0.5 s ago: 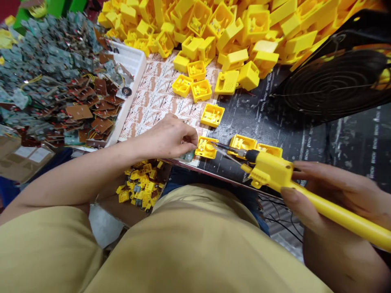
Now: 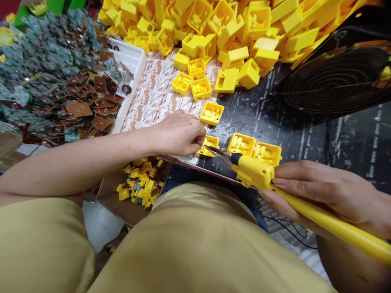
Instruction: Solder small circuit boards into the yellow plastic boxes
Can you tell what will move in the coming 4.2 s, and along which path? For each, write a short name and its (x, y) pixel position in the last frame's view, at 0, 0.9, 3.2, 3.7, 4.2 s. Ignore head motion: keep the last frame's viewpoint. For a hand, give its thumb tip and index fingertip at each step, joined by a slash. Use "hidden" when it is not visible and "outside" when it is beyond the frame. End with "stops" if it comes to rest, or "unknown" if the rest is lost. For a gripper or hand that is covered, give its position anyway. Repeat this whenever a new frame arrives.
yellow soldering gun: (255, 173) (264, 176) (304, 172) (253, 177) (270, 176)
right hand: (266, 189)/(268, 188) (277, 192)/(279, 190) (308, 180)/(336, 148) (265, 196)/(270, 195) (281, 206)/(290, 190)

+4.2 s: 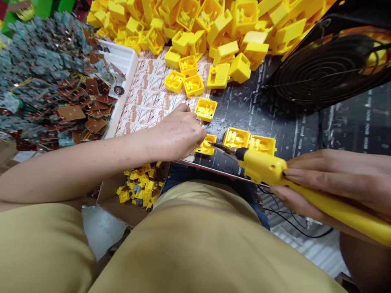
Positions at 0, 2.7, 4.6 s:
yellow soldering gun: (264, 168) (283, 129) (253, 121)
left hand: (194, 139)/(187, 144) (198, 139)/(194, 142) (132, 81)/(128, 65)
right hand: (275, 196)/(284, 180) (240, 160)/(253, 137) (223, 150)/(226, 135)

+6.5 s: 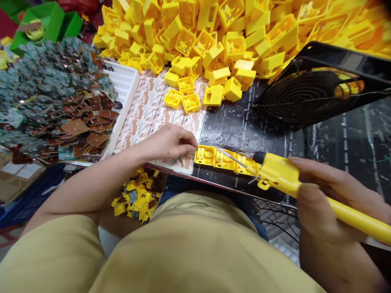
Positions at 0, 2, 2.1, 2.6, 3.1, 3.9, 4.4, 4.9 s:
yellow soldering gun: (279, 173) (267, 172) (271, 172) (271, 173) (247, 175) (267, 172) (270, 138) (240, 141)
yellow plastic box: (205, 155) (205, 155) (205, 155) (205, 155) (205, 155) (205, 155) (215, 160) (177, 147)
yellow plastic box: (247, 166) (247, 166) (247, 166) (247, 166) (247, 166) (247, 166) (250, 167) (230, 165)
left hand: (191, 148)/(194, 150) (166, 130)/(167, 135) (167, 143)/(166, 143) (198, 148)/(198, 149) (193, 151)/(193, 153) (194, 150)/(193, 152) (211, 168)/(220, 147) (110, 94)/(112, 92)
right hand: (289, 184)/(298, 158) (272, 182)/(287, 160) (277, 183)/(291, 168) (274, 186)/(283, 176) (254, 194)/(258, 192) (273, 195)/(286, 181) (235, 171)/(239, 157) (215, 165)/(219, 152)

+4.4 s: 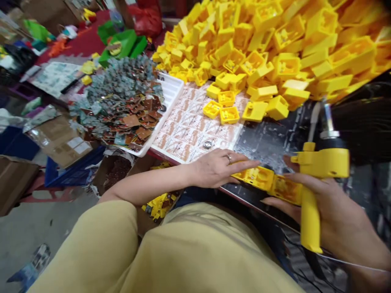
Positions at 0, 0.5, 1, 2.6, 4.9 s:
yellow soldering gun: (321, 163) (279, 159) (313, 156) (374, 232) (332, 219)
yellow plastic box: (243, 173) (207, 151) (207, 151) hidden hidden
yellow plastic box: (261, 178) (261, 178) (261, 178) (246, 170) (246, 173)
yellow plastic box: (287, 190) (260, 182) (270, 182) (276, 185) (276, 185)
small green and brown circuit board: hidden hidden (220, 107) (215, 116) (215, 116)
left hand: (238, 180)/(253, 162) (160, 96)/(161, 95) (226, 96)/(218, 108) (238, 157)/(237, 158) (238, 166)/(230, 168)
right hand: (267, 190)/(276, 175) (243, 179)/(252, 166) (257, 177)/(275, 162) (384, 252)/outside (336, 250)/(343, 229)

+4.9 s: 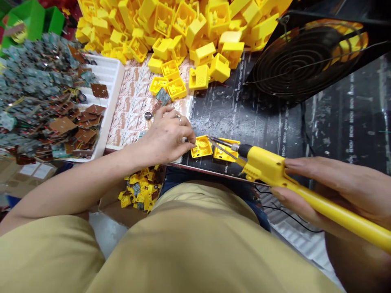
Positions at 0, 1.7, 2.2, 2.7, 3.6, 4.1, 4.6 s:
yellow soldering gun: (265, 167) (240, 167) (263, 146) (284, 126) (250, 126) (244, 126) (243, 124)
yellow plastic box: (201, 146) (201, 146) (201, 146) (200, 147) (137, 157) hidden hidden
yellow plastic box: (227, 150) (227, 150) (227, 150) (227, 150) (219, 149) stops
small green and brown circuit board: (156, 107) (156, 107) (156, 107) (156, 107) (156, 107) (153, 112) (150, 117)
left hand: (194, 142)/(190, 146) (191, 148)/(188, 152) (192, 148)/(188, 151) (192, 150)/(201, 138) (141, 163)/(154, 150) (153, 113)/(159, 114) (146, 123)/(152, 119)
right hand: (270, 191)/(270, 173) (256, 188)/(259, 183) unknown

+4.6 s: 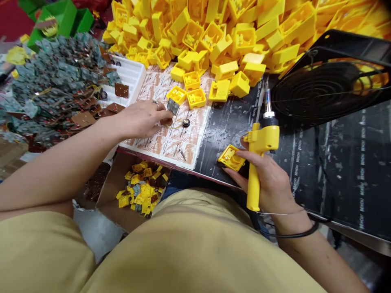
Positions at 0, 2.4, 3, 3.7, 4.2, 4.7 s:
yellow soldering gun: (263, 139) (263, 183) (266, 183) (269, 183) (275, 181) (270, 190)
yellow plastic box: (232, 158) (212, 156) stops
small green and brown circuit board: (166, 120) (194, 161) (194, 159) (194, 157) (197, 160) hidden
left hand: (162, 126)/(167, 122) (202, 147)/(201, 148) (202, 145)/(201, 149) (204, 145)/(203, 145) (201, 152)/(200, 154) (198, 154)/(198, 159)
right hand: (226, 168)/(236, 154) (261, 202)/(275, 191) unknown

